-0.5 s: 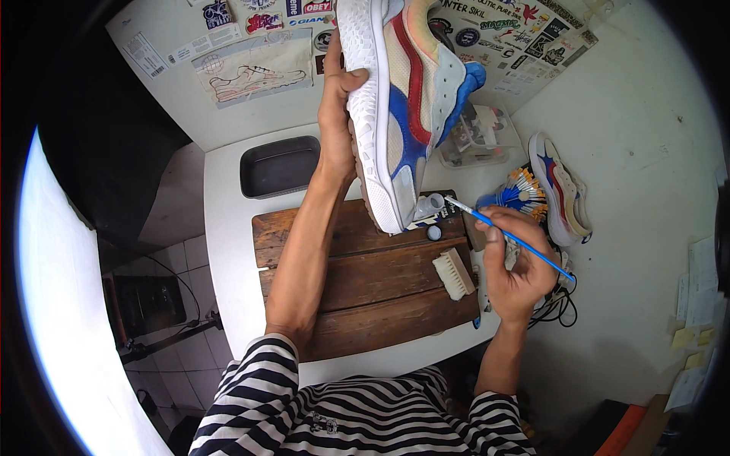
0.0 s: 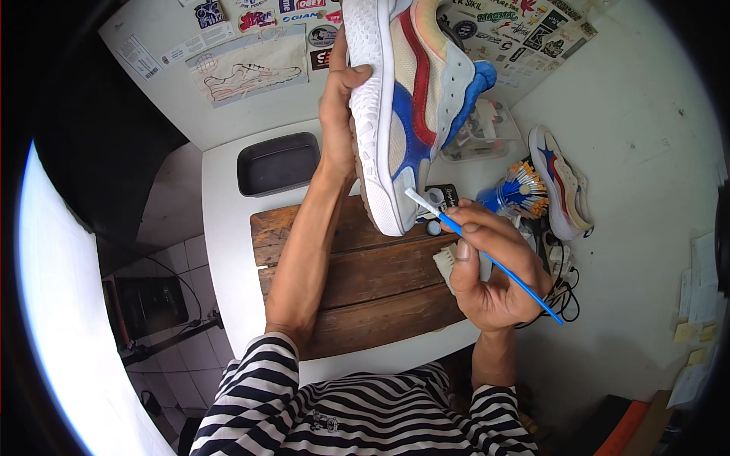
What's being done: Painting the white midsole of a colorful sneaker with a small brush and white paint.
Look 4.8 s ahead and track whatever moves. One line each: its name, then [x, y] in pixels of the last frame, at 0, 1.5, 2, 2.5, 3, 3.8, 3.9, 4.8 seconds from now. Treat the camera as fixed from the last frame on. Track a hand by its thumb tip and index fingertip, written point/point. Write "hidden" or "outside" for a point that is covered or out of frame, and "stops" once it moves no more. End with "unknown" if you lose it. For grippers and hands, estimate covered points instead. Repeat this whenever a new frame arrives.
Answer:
cream, red and blue sneaker: [406, 109] [406, 110] [406, 111] [399, 109] [374, 100] [391, 105] [391, 103] [398, 106]
small blue-handled paintbrush: [486, 253] [489, 260] [485, 261] [479, 256] [480, 185] [486, 184] [488, 190] [482, 259]
left hand: [359, 69]/[352, 30] [361, 68]/[353, 30] [358, 70]/[354, 30] [355, 72]/[352, 36] [330, 66]/[342, 34] [344, 69]/[352, 35] [345, 68]/[350, 29] [351, 69]/[358, 34]
right hand: [459, 234]/[472, 225] [468, 240]/[477, 226] [456, 241]/[465, 230] [452, 236]/[463, 225] [464, 190]/[469, 188] [469, 189]/[474, 183] [469, 194]/[474, 186] [454, 241]/[467, 228]

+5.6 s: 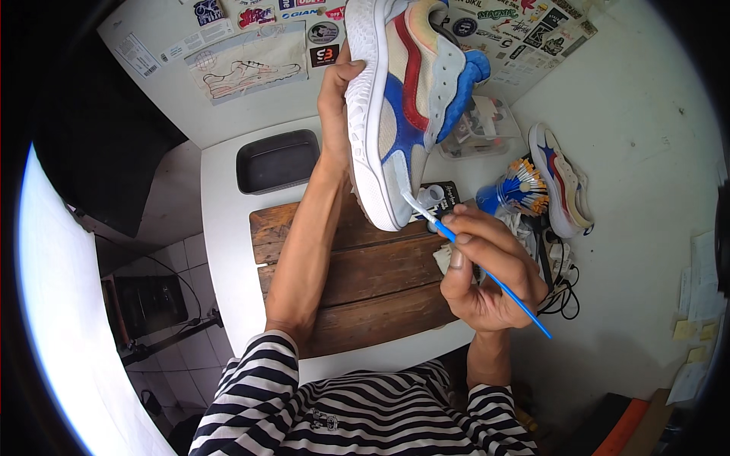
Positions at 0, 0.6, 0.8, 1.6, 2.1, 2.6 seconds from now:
left hand: [354, 66]/[369, 35] [345, 63]/[371, 61] [343, 63]/[369, 64] [352, 63]/[379, 56] [347, 67]/[369, 59] [346, 64]/[372, 65]
right hand: [462, 244]/[472, 232] [453, 251]/[464, 237] [455, 253]/[466, 238] [459, 230]/[470, 214] [459, 253]/[469, 238] [466, 249]/[476, 234]

